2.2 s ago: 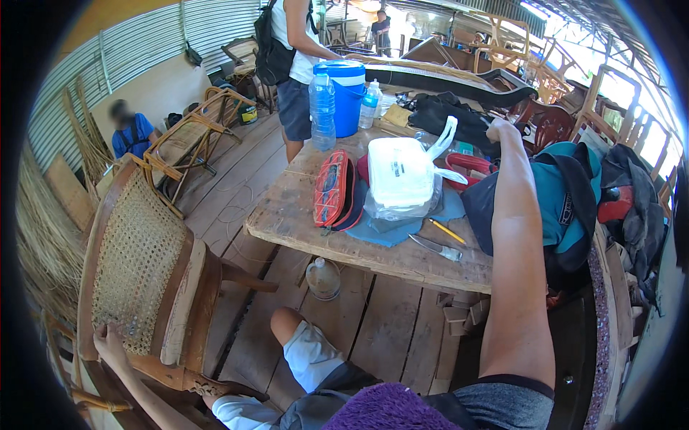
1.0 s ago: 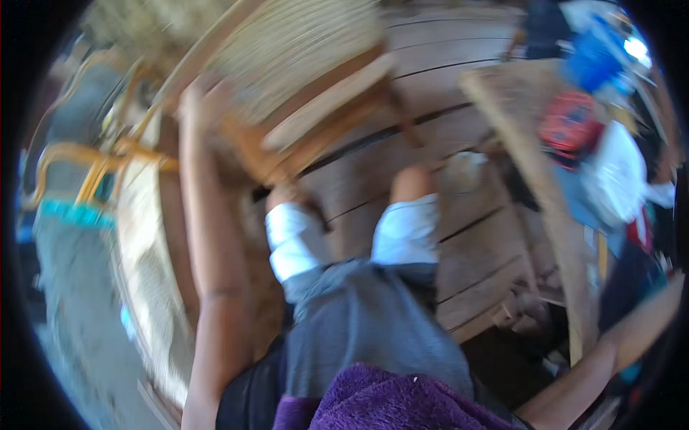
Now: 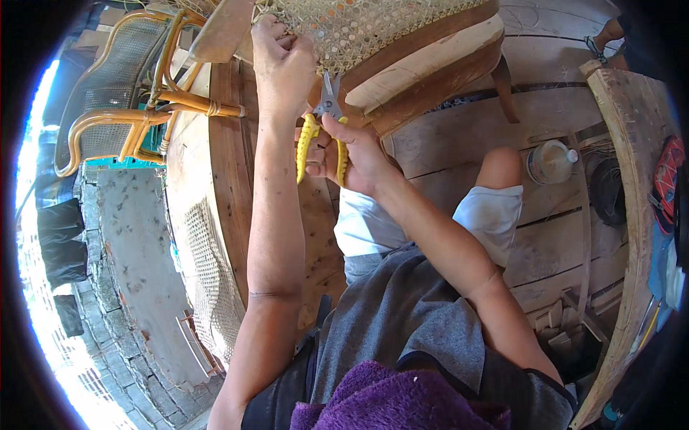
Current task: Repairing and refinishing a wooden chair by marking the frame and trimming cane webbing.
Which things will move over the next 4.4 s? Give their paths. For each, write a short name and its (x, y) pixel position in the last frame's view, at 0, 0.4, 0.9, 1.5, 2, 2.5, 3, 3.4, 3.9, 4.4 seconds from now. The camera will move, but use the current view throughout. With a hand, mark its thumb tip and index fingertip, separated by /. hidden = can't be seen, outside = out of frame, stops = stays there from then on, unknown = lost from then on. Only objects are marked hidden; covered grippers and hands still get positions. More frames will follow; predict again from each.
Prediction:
yellow-handled snips: (325, 124) (315, 117) (358, 120) (328, 105) (369, 131) (344, 115) (345, 93) (362, 100) (354, 89) (398, 112)
wooden armchair with cane webbing: (366, 43) (366, 40) (372, 41) (372, 42) (381, 19) (371, 24) (374, 22) (378, 20) outside outside
left hand: (309, 36)/(281, 17) (307, 36)/(280, 19) (319, 29)/(283, 19) (318, 30)/(295, 27) (331, 39)/(307, 35) (326, 25)/(322, 22) (332, 23)/(322, 22) (337, 17)/(333, 11) (323, 23)/(331, 23) (304, 22)/(333, 10)
right hand: (330, 112)/(304, 112) (319, 87)/(299, 93) (349, 136)/(357, 125) (323, 86)/(305, 85) (354, 132)/(350, 123) (342, 106)/(322, 113) (347, 76)/(324, 87) (354, 96)/(342, 102) (359, 66)/(339, 84) (397, 131)/(405, 118)

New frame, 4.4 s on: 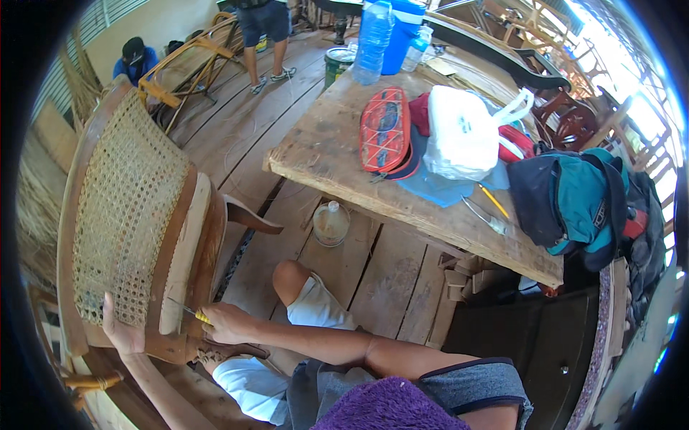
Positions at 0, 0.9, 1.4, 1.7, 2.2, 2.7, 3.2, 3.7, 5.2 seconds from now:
yellow-handled snips: (197, 314) (157, 304) (184, 298) (163, 287) (180, 291) (163, 274) (205, 275) (193, 269) (168, 250)
wooden armchair with cane webbing: (140, 226) (135, 265) (136, 261) (135, 257) (134, 257) (133, 249) (131, 264) (133, 253) (136, 239)
left hand: (105, 298)/(113, 273) (102, 287)/(115, 270) (108, 288)/(113, 267) (111, 291)/(117, 270) (112, 291)/(114, 270) (119, 294)/(121, 275) (113, 286)/(115, 267) (154, 264)/(153, 259) (125, 252)/(120, 242)
right hand: (207, 327)/(205, 314) (156, 294)/(146, 305) (173, 300)/(173, 308) (160, 276)/(150, 291) (168, 289)/(168, 298) (162, 259)/(154, 274) (197, 290)/(193, 285) (186, 268)/(179, 274) (164, 232)/(161, 246)

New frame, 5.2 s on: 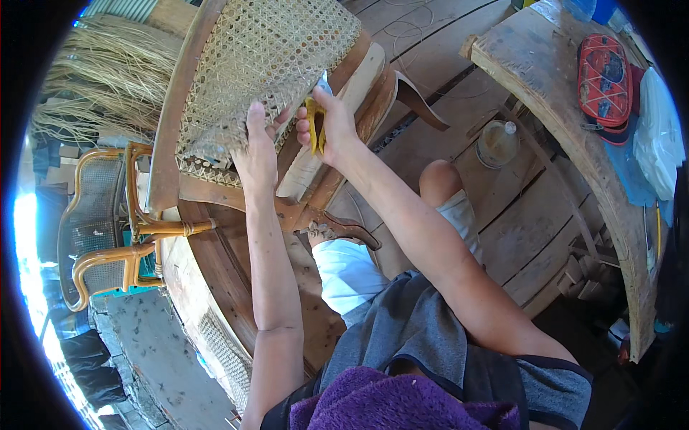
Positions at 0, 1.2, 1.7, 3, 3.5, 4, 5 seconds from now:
yellow-handled snips: (317, 110) (337, 111) (348, 112) (345, 78) (366, 94) (343, 65) (371, 69)
left hand: (259, 103)/(256, 94) (276, 111)/(270, 109) (207, 137)/(186, 125) (196, 97)/(183, 79) (189, 93)/(179, 69) (185, 96)/(181, 75) (183, 96)/(182, 81)
right hand: (316, 90)/(308, 104) (325, 119)/(327, 119) (340, 110)/(335, 117) (344, 59)/(330, 69) (349, 98)/(350, 98) (348, 46)/(332, 58) (378, 66)/(359, 75)

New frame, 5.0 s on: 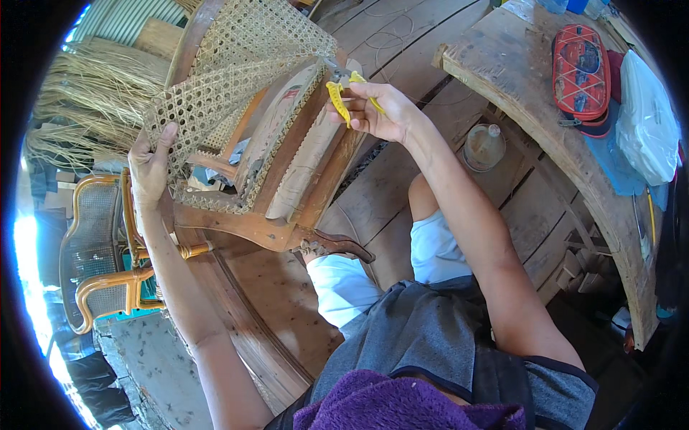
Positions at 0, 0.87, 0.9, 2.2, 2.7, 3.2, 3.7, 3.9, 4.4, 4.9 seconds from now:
yellow-handled snips: (347, 88) (345, 87) (352, 91) (369, 46) (355, 44) (375, 101) (322, 222) (297, 242) (266, 250) (262, 251)
wooden armchair with cane webbing: (258, 113) (258, 112) (259, 113) (240, 154) (245, 145) (234, 149) (224, 162) (221, 162) (231, 155) (254, 178)
left hand: (171, 128)/(169, 113) (171, 129)/(170, 120) (171, 128)/(170, 120) (170, 120)/(168, 140) (173, 118)/(175, 116) (181, 123)/(181, 124) (120, 150)/(138, 131) (152, 203)/(165, 190) (144, 192)/(142, 187) (189, 219)/(198, 218)
right hand: (353, 84)/(336, 95) (333, 89)/(332, 102) (340, 93)/(341, 103) (381, 58)/(385, 42) (363, 59)/(369, 46) (360, 107)/(365, 104) (320, 236)/(315, 220) (300, 259)/(292, 237) (265, 269)/(264, 252) (254, 270)/(260, 260)

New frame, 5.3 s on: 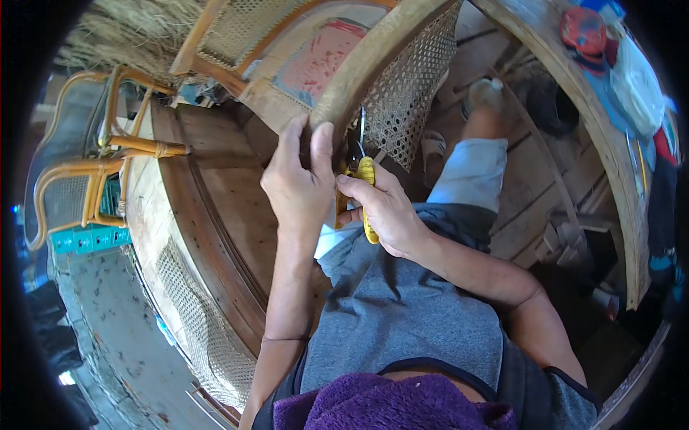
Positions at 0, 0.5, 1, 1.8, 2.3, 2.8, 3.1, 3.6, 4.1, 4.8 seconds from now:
yellow-handled snips: (361, 170) (364, 195) (395, 170) (385, 182) (373, 163) (402, 167) (390, 154) (412, 162) (401, 147) (464, 28)
wooden armchair with cane webbing: (344, 64) (358, 62) (315, 36) (362, 64) (370, 66) (361, 73) (353, 72) (355, 67) (339, 40) (320, 5)
left hand: (321, 123)/(301, 114) (317, 146)/(312, 133) (394, 210)/(386, 188) (393, 144)/(386, 131) (400, 150)/(393, 134) (415, 154)/(408, 135) (416, 155)/(410, 135) (434, 152)/(427, 129) (445, 152)/(437, 125) (332, 191)/(326, 172)
right hand: (341, 179)/(336, 176) (352, 186)/(348, 163) (390, 169)/(372, 157) (382, 183)/(360, 178) (353, 166)/(348, 153) (390, 174)/(379, 160) (379, 141)/(369, 146) (400, 165)/(392, 150) (390, 128)/(388, 129) (451, 40)/(454, 17)

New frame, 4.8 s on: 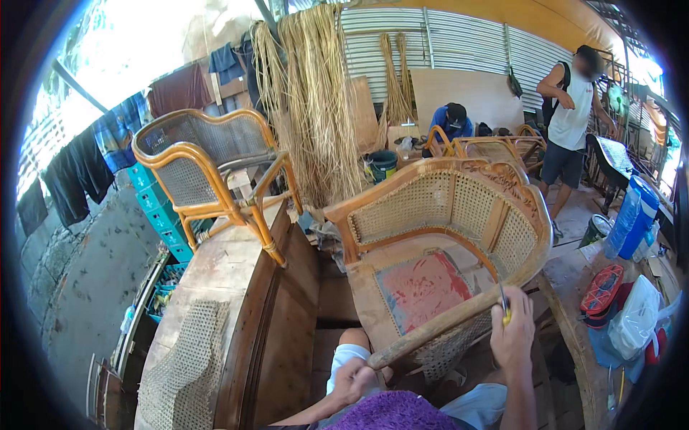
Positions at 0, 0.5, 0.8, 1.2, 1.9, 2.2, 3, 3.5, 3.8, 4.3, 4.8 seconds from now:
yellow-handled snips: (505, 309) (494, 280) (474, 261) (451, 246) (434, 384) (440, 381) (435, 381) (433, 382) (435, 380) (463, 346) (436, 308)
wooden armchair with cane webbing: (441, 263) (449, 256) (449, 243) (448, 237) (442, 245) (442, 245) (442, 245) (442, 245) (442, 245) (442, 245) (443, 253)
left hand: (377, 371)/(380, 358) (383, 336)/(397, 323) (348, 296)/(374, 293) (327, 267)/(351, 267) (420, 289)/(398, 217) (398, 298)/(328, 169) (249, 216)/(229, 195) (239, 223)/(228, 208) (236, 221)/(230, 209) (402, 290)/(398, 276) (447, 325)/(436, 311)
right hand: (495, 314)/(503, 301) (494, 287)/(498, 274) (476, 268)/(480, 255) (453, 253)/(459, 242) (424, 382)/(427, 376) (429, 384)/(435, 377) (423, 383)/(427, 377) (422, 384)/(426, 379) (425, 383)/(429, 377) (450, 353)/(453, 347) (439, 301)/(427, 300)

